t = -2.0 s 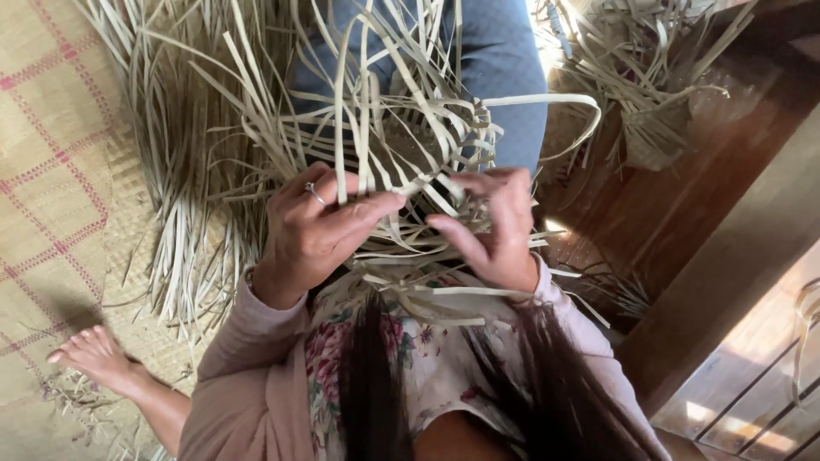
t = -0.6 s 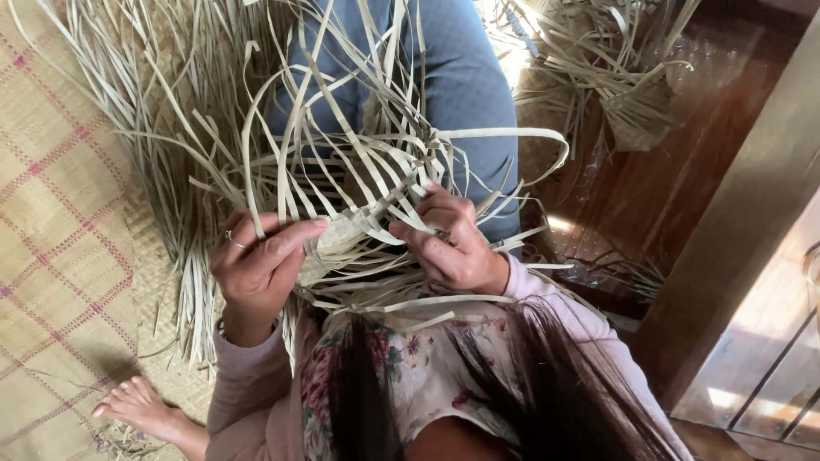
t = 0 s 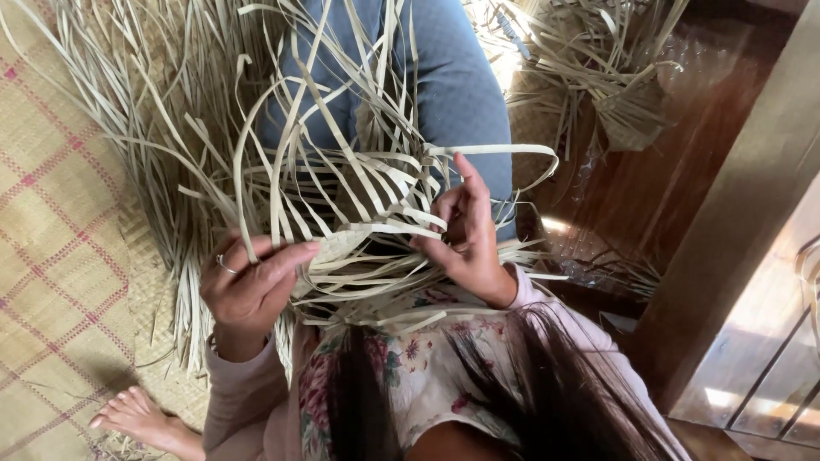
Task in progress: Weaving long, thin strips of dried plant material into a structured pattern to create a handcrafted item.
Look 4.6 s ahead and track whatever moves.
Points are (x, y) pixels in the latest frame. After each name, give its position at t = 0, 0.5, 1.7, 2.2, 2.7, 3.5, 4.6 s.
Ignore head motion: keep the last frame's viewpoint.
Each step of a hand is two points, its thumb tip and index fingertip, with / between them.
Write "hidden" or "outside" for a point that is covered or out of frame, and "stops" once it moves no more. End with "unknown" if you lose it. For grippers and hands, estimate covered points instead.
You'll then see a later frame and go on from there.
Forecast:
partly woven piece of dried leaf strips: (365, 228) (341, 217) (334, 211) (336, 216) (337, 216) (350, 193) (392, 139)
left hand: (294, 250)/(312, 250) (257, 223)/(271, 219) (335, 119)/(376, 98) (369, 122)/(387, 134) (368, 147)/(392, 139) unknown
right hand: (418, 226)/(461, 158) (386, 221)/(398, 183) (388, 223)/(369, 172) (399, 194)/(399, 187) (425, 203)/(414, 131) (436, 174)/(442, 176) (469, 184)/(445, 157)

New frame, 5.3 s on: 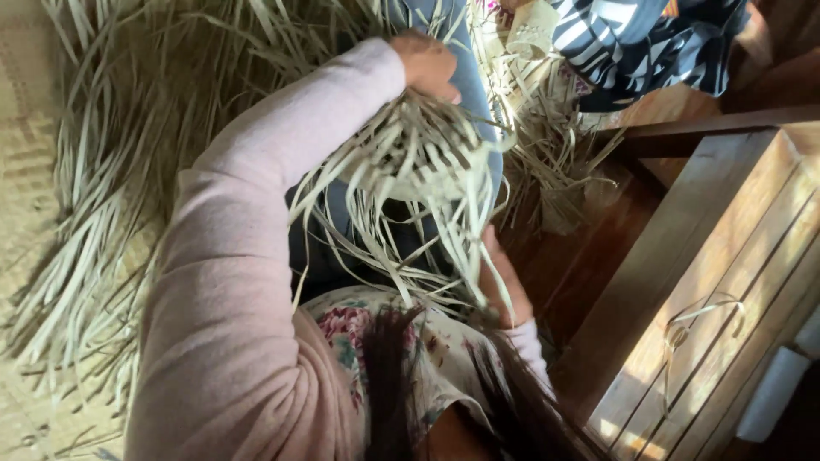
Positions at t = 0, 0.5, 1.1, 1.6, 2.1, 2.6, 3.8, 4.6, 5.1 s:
partly woven piece of dried leaf strips: (420, 166) (411, 175) (438, 192) (437, 178) (434, 182) (414, 178) (435, 178) (435, 185) (433, 184)
right hand: (495, 235)/(484, 229) (528, 217)/(531, 198) (489, 165)/(481, 154) (453, 131)/(446, 115) (457, 129)/(446, 106) (495, 132)/(484, 98) (496, 168)/(500, 182) (505, 214)/(501, 203) (485, 205)/(479, 207)

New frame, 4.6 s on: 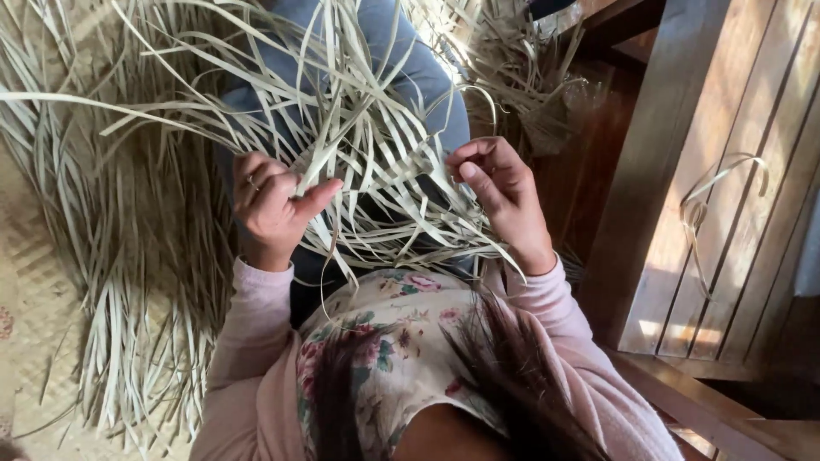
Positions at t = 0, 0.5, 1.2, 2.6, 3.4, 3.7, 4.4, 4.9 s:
partly woven piece of dried leaf strips: (374, 166) (372, 166) (380, 162) (328, 180) (338, 170) (344, 167) (348, 152) (349, 161)
left hand: (346, 184)/(302, 190) (350, 184)/(312, 189) (365, 173)/(329, 178) (252, 197)/(253, 187) (307, 182)/(314, 198) (316, 185)/(323, 189) (347, 184)/(350, 179) (290, 167)/(311, 169)
right hand: (462, 168)/(455, 155) (439, 164)/(435, 168) (428, 172)/(427, 177) (364, 195)/(361, 200) (360, 197)/(361, 198) (368, 190)/(368, 192) (360, 183)/(359, 183) (379, 189)/(384, 180)

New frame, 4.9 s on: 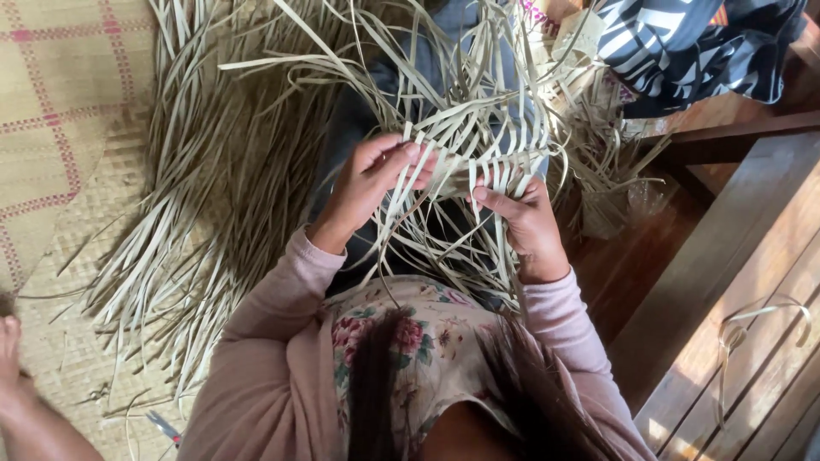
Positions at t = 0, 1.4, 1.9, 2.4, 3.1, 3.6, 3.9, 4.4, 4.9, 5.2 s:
partly woven piece of dried leaf strips: (461, 160) (462, 162) (462, 161) (462, 160) (458, 162) (461, 164) (467, 161) (462, 162) (461, 177) (468, 184)
left hand: (414, 146)/(425, 155) (439, 177)/(438, 185) (443, 181)/(452, 182) (459, 193)/(456, 183) (417, 161)/(439, 170) (442, 180)/(444, 181) (464, 193)/(460, 187) (462, 191)/(458, 188) (455, 202)/(452, 208) (466, 203)/(468, 212)
right hand: (475, 194)/(482, 187) (468, 196)/(473, 189) (467, 201)/(471, 191) (465, 200)/(469, 189) (465, 203)/(471, 193) (466, 203)/(471, 193) (464, 202)/(471, 190) (472, 199)/(477, 190) (495, 222)/(498, 197) (528, 191)/(521, 200)

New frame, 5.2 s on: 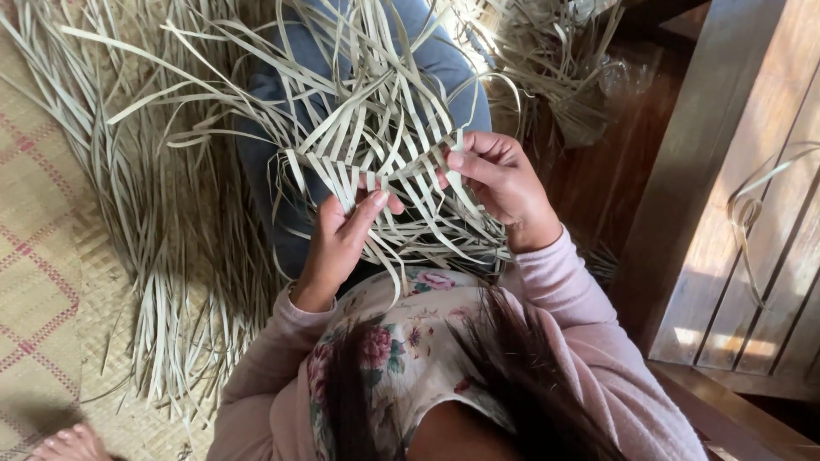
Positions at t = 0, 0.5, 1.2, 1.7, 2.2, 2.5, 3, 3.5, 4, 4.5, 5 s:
partly woven piece of dried leaf strips: (382, 169) (386, 169) (382, 161) (374, 152) (365, 160) (367, 160) (363, 155) (353, 156) (358, 153) (355, 160) (350, 161)
left hand: (384, 192)/(394, 197) (382, 192)/(392, 194) (384, 189)/(393, 189) (393, 190)/(371, 206) (408, 242)/(373, 246) (398, 246)/(391, 235) (232, 210)/(168, 202) (329, 172)/(340, 141) (334, 133)/(352, 124) (311, 163)/(299, 174) (287, 125)/(277, 143)
right hand: (449, 151)/(448, 161) (456, 137)/(451, 158) (412, 185)/(411, 181) (373, 178)/(377, 175) (363, 206)/(366, 198) (372, 206)/(367, 190) (365, 195)/(359, 182) (353, 222)/(370, 207) (360, 209)/(352, 190) (368, 218)/(349, 194) (351, 208)/(343, 177)

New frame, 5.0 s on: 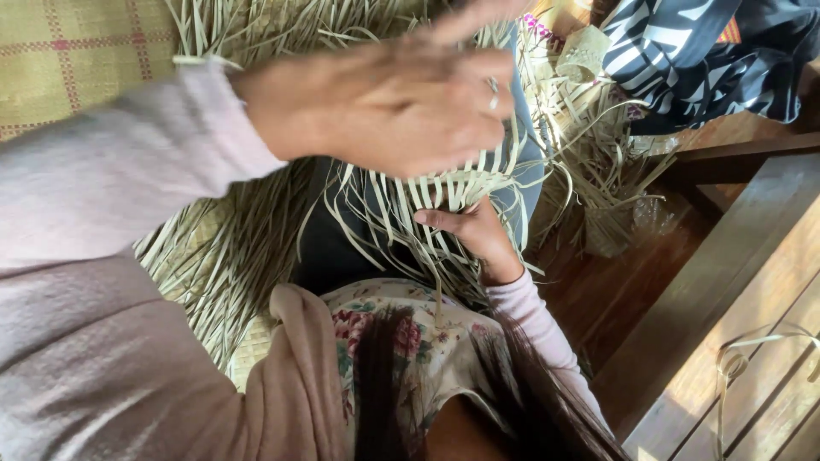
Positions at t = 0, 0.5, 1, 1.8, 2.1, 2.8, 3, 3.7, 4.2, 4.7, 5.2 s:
partly woven piece of dried leaf strips: (442, 182) (451, 175) (442, 180) (426, 180) (429, 184) (453, 181) (472, 182) (471, 179) (470, 199) (477, 188) (476, 188)
left hand: (477, 130)/(459, 138) (408, 118)/(407, 121) (445, 173)/(456, 154) (379, 133)/(395, 116) (377, 137)/(369, 148) (406, 162)/(404, 158) (415, 158)/(411, 156) (423, 177)/(417, 178) (438, 190)/(442, 200) (428, 179)/(433, 181) (430, 172)/(433, 172)
right hand: (423, 219)/(430, 192) (425, 214)/(432, 197) (551, 184)/(544, 181) (453, 195)/(458, 188) (452, 181)/(460, 179) (467, 169)/(475, 153) (498, 296)/(421, 264) (470, 211)/(472, 195) (462, 166)/(464, 176) (422, 218)/(420, 220) (434, 240)/(440, 239)

